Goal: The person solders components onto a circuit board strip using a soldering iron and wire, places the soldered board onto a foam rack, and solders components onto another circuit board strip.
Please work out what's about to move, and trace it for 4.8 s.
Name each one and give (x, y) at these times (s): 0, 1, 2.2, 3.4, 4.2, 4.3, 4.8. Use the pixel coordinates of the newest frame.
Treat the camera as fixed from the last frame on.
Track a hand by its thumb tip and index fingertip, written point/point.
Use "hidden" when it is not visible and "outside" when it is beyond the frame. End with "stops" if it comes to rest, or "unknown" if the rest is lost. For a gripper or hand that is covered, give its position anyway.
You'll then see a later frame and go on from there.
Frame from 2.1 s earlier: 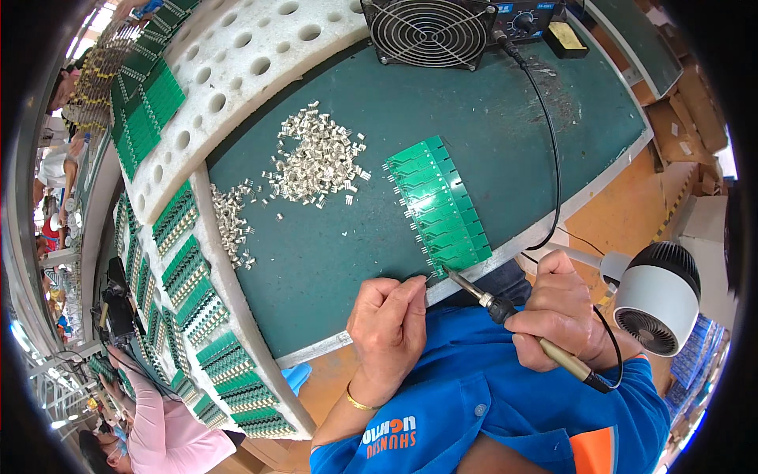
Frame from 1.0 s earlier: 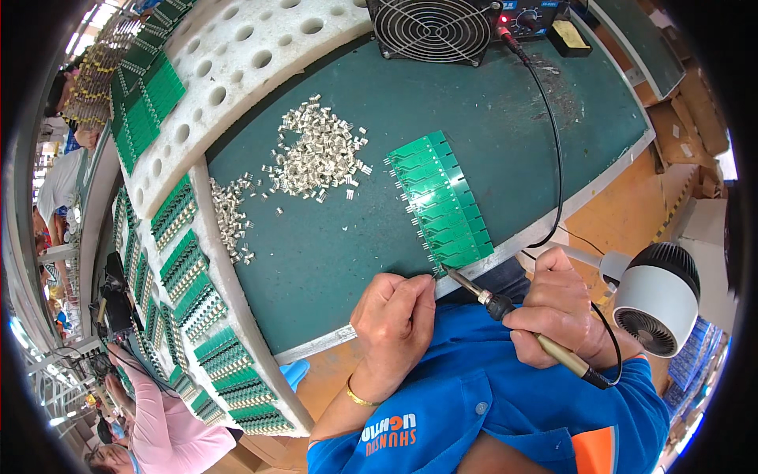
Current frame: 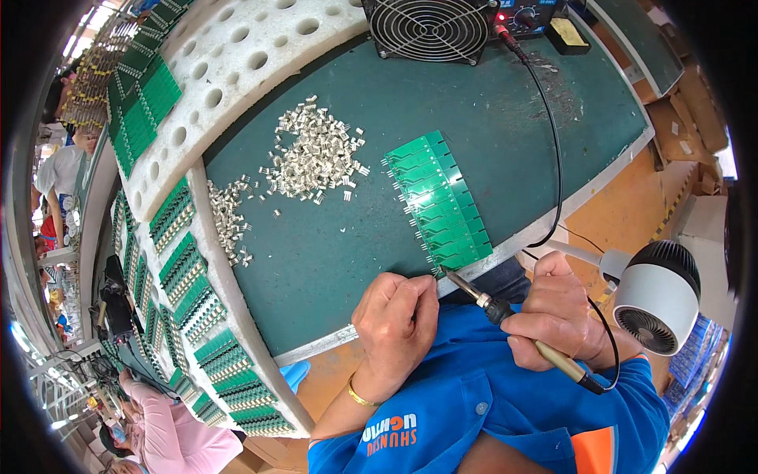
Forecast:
soldering iron: (502, 314) (503, 321) (503, 319) (505, 318) (514, 314) (517, 311) (630, 104)
left hand: (427, 283)/(428, 280) (429, 284)/(430, 281) (430, 284)/(431, 282) (429, 285)/(428, 284) (426, 284)/(423, 284) (428, 282)/(424, 282) (395, 288)/(383, 294)
right hand: (509, 327)/(508, 326) (510, 335)/(512, 332) (507, 338)/(511, 329) (510, 336)/(512, 328) (522, 330)/(521, 324) (526, 328)/(525, 322) (635, 121)/(634, 106)

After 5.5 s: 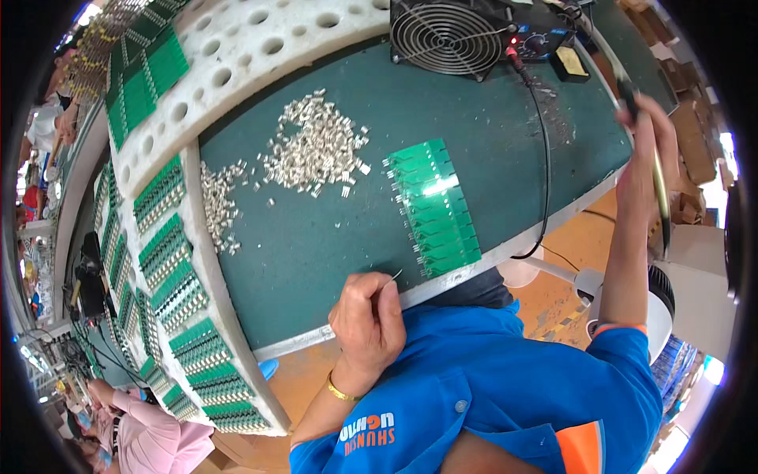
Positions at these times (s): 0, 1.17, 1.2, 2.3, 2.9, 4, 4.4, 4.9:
soldering iron: (630, 104) (495, 311) (495, 311) (488, 316) (505, 272) (481, 234) (478, 236) (468, 220)
thin solder wire: (396, 275) (423, 283) (423, 283) (420, 286) (414, 288) (400, 246) (397, 247) (395, 266)
left hand: (389, 281)/(385, 283) (425, 283)/(419, 257) (424, 284)/(419, 257) (423, 284)/(420, 260) (417, 282)/(416, 261) (407, 244)/(408, 231) (406, 244)/(405, 237) (397, 265)/(395, 255)
right hand: (639, 115)/(632, 96) (501, 324)/(501, 312) (502, 322)/(501, 313) (499, 325)/(497, 322) (489, 317)/(497, 292) (466, 252)/(472, 252) (464, 254)/(471, 254) (447, 261)/(457, 243)

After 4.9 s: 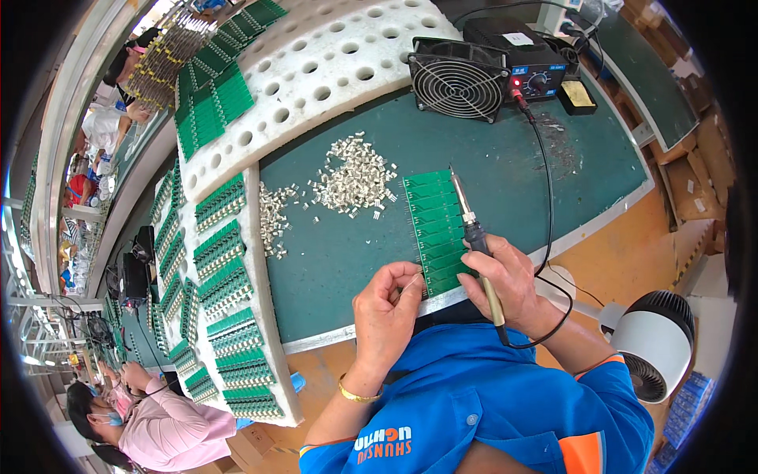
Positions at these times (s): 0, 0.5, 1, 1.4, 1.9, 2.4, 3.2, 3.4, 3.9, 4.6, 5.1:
soldering iron: (477, 239) (457, 199) (422, 137) (412, 145) (419, 218) (386, 142) (388, 138) (390, 138) (395, 143) (389, 154) (383, 161)
green circuit board strip: (438, 231) (392, 212) (357, 167) (355, 176) (344, 181) (353, 172) (351, 176) (352, 174) (352, 174) (340, 177) (333, 177)
thin solder wire: (415, 278) (397, 279) (376, 279) (358, 280) (363, 273) (368, 266) (362, 283) (361, 283) (361, 282) (356, 282) (353, 282)
left hand: (416, 277)/(416, 269) (374, 258)/(381, 259) (318, 179)/(362, 174) (307, 172)/(361, 164) (297, 180)/(345, 178) (325, 186)/(364, 200) (317, 186)/(360, 215) (312, 187)/(360, 208) (307, 191)/(354, 198) (296, 190)/(343, 191) (290, 193)/(339, 197)
right hand: (460, 277)/(464, 256) (432, 246)/(440, 222) (400, 195)/(406, 159) (398, 200)/(395, 169) (438, 258)/(424, 232) (384, 215)/(372, 159) (398, 180)/(377, 154) (398, 177)/(378, 155) (396, 185)/(382, 160) (390, 210)/(375, 173) (388, 228)/(368, 184)

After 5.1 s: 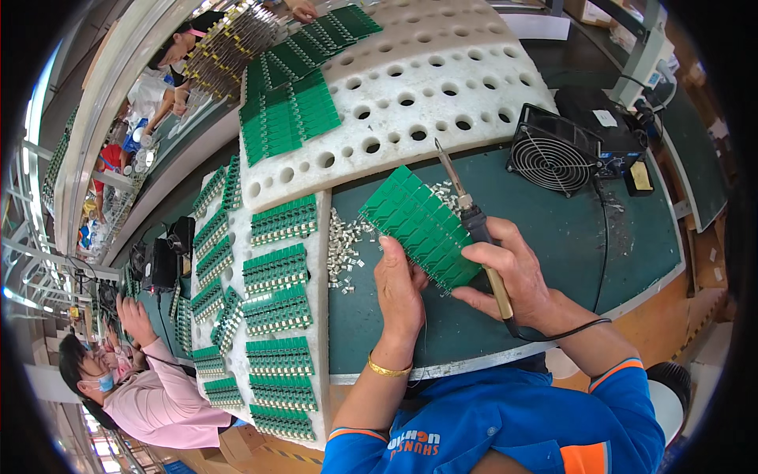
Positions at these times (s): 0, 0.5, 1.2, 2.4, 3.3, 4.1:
soldering iron: (476, 224) (495, 215) (490, 217) (490, 228) (499, 242) (490, 235)
green circuit board strip: (420, 225) (418, 224) (430, 225) (432, 228) (435, 232) (432, 226)
left hand: (378, 235)/(422, 245) (367, 229)/(414, 251) (384, 235)/(428, 236) (393, 233)/(431, 248) (388, 234)/(432, 237) (423, 238)/(429, 225)
right hand: (463, 285)/(466, 249) (473, 264)/(484, 234) (469, 267)/(480, 239) (469, 270)/(479, 250) (475, 275)/(486, 265) (472, 269)/(478, 257)

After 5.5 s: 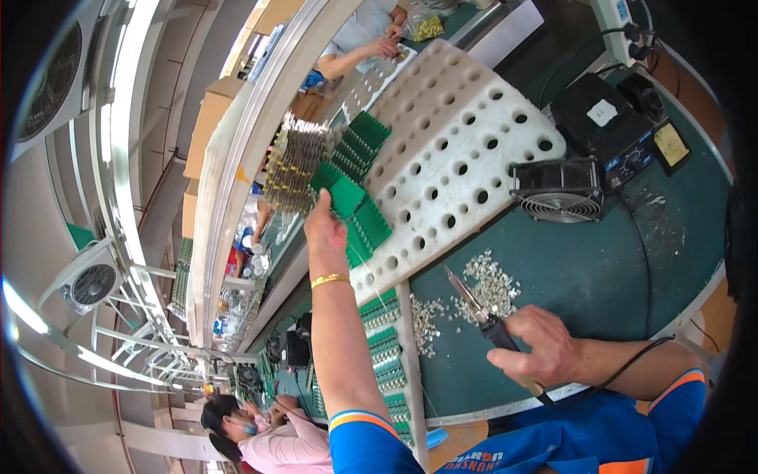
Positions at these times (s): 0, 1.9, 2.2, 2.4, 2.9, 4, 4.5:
soldering iron: (499, 333) (530, 300) (519, 284) (518, 291) (525, 282) (522, 267) (515, 270)
left hand: (322, 185)/(327, 198) (324, 155)/(326, 162) unknown
right hand: (504, 364)/(487, 359) (526, 340)/(513, 337) (520, 317)/(511, 308) (526, 318)/(517, 306) (527, 292)/(515, 288) (528, 282)/(516, 277) (530, 284)/(516, 281)

